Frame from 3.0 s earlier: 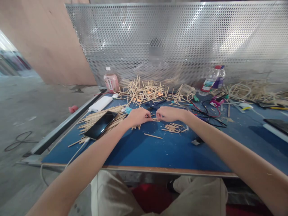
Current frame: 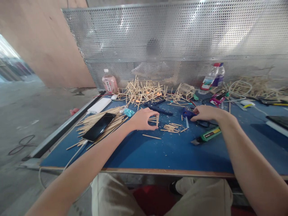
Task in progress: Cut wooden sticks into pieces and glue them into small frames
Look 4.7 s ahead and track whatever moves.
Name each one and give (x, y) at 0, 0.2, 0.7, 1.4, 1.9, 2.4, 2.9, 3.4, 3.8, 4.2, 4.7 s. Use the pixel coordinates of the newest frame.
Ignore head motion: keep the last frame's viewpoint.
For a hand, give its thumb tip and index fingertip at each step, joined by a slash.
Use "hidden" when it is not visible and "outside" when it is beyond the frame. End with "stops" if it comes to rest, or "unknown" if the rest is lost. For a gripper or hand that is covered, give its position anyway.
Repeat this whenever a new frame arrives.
blue hot glue gun: (191, 114) (190, 114) (194, 97) (189, 94) (178, 105) (185, 95) (180, 99) (179, 100) (182, 97) (180, 104) (181, 105)
short wooden stick: (158, 121) (156, 122) (155, 118) (155, 110) (156, 111) (161, 113) (163, 114) (162, 114) (154, 107) (155, 108) (157, 112)
left hand: (158, 127)/(160, 115) (157, 129)/(159, 118) (156, 125)/(158, 111) (157, 119)/(156, 103) (158, 119)/(157, 102) (161, 121)/(163, 105) (164, 120)/(165, 105) (163, 121)/(164, 102) (157, 115)/(149, 91) (156, 115)/(146, 89) (159, 118)/(149, 92)

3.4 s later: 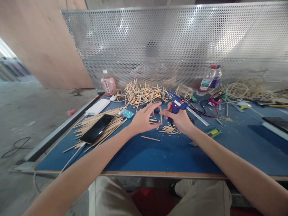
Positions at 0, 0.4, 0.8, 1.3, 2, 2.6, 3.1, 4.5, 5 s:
blue hot glue gun: (177, 102) (180, 99) (178, 106) (179, 107) (178, 107) (189, 100) (210, 89) hidden (213, 90)
short wooden stick: (161, 115) (153, 109) (153, 110) (156, 113) (157, 113) (131, 92) (119, 90) (134, 96) (148, 110)
left hand: (162, 123)/(163, 103) (156, 117)/(147, 93) (155, 117)/(145, 91) (157, 120)/(148, 94) (158, 121)/(148, 93) (137, 97)/(123, 82) (123, 89)/(115, 85) (140, 101)/(129, 88) (148, 117)/(148, 103)
right hand: (162, 110)/(169, 109) (172, 105)/(172, 108) (173, 111)/(174, 112) (175, 111)/(175, 115) (175, 110)/(177, 118) (185, 101)/(180, 107) (214, 87)/(199, 98) unknown

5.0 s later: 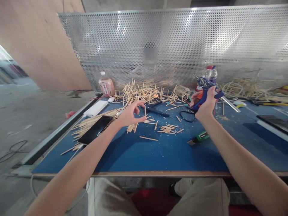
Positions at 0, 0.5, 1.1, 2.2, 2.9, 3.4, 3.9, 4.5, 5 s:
blue hot glue gun: (207, 90) (198, 92) (206, 89) (206, 89) (203, 90) (200, 92) (198, 93) (183, 98) (173, 106)
short wooden stick: (145, 111) (145, 123) hidden hidden hidden hidden hidden hidden hidden
longer wooden stick: (148, 139) (148, 139) (150, 139) (145, 128) (144, 128) hidden hidden (144, 129) (144, 129)
longer wooden stick: (172, 108) (172, 108) (172, 108) (172, 108) (172, 108) (172, 108) (175, 109) (161, 110) (153, 110)
left hand: (146, 118)/(146, 103) (143, 127)/(150, 119) (149, 141)/(146, 137) (144, 132)/(141, 131) (150, 121)/(146, 123) (173, 107)/(172, 106) (175, 113)/(173, 110) (155, 103)/(156, 104) (146, 107)/(147, 108)
right hand: (214, 86)/(197, 97) (199, 90)/(189, 99) (209, 87)/(196, 96) (211, 87)/(198, 97) (202, 89)/(192, 99) (194, 93)/(191, 99) (192, 94)/(189, 99) (173, 103)/(175, 103) (160, 113)/(166, 115)

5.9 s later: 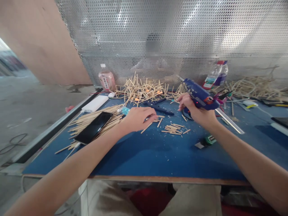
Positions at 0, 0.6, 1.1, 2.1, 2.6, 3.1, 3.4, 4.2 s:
blue hot glue gun: (199, 95) (187, 116) (181, 132) (178, 132) (177, 132) (177, 133) (177, 133) (185, 118)
longer wooden stick: (157, 117) (150, 132) (151, 137) (152, 139) (152, 139) (152, 139) (152, 139) (157, 126)
left hand: (156, 116)/(154, 117) (152, 132)/(150, 133) (153, 138)/(150, 138) (153, 139)/(151, 139) (153, 139)/(151, 139) (153, 138)/(151, 139) (153, 138)/(151, 139) (155, 125)/(154, 128)
right hand: (183, 97)/(179, 103) (181, 123)/(185, 124) (179, 141)/(179, 137) (175, 141)/(177, 137) unknown

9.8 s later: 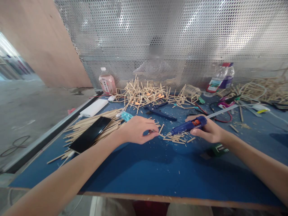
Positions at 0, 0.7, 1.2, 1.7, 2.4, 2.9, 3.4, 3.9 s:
blue hot glue gun: hidden (190, 125) (190, 125) (193, 118) (198, 116) stops
longer wooden stick: (158, 134) (158, 134) (159, 134) (159, 128) (155, 117) (158, 120) (158, 121) (166, 133)
left hand: (157, 134)/(156, 135) (157, 134)/(156, 135) (157, 134)/(156, 135) (157, 129)/(156, 130) (154, 116)/(154, 117) (155, 119)/(155, 121) (155, 120)/(156, 121) (165, 134)/(164, 134)

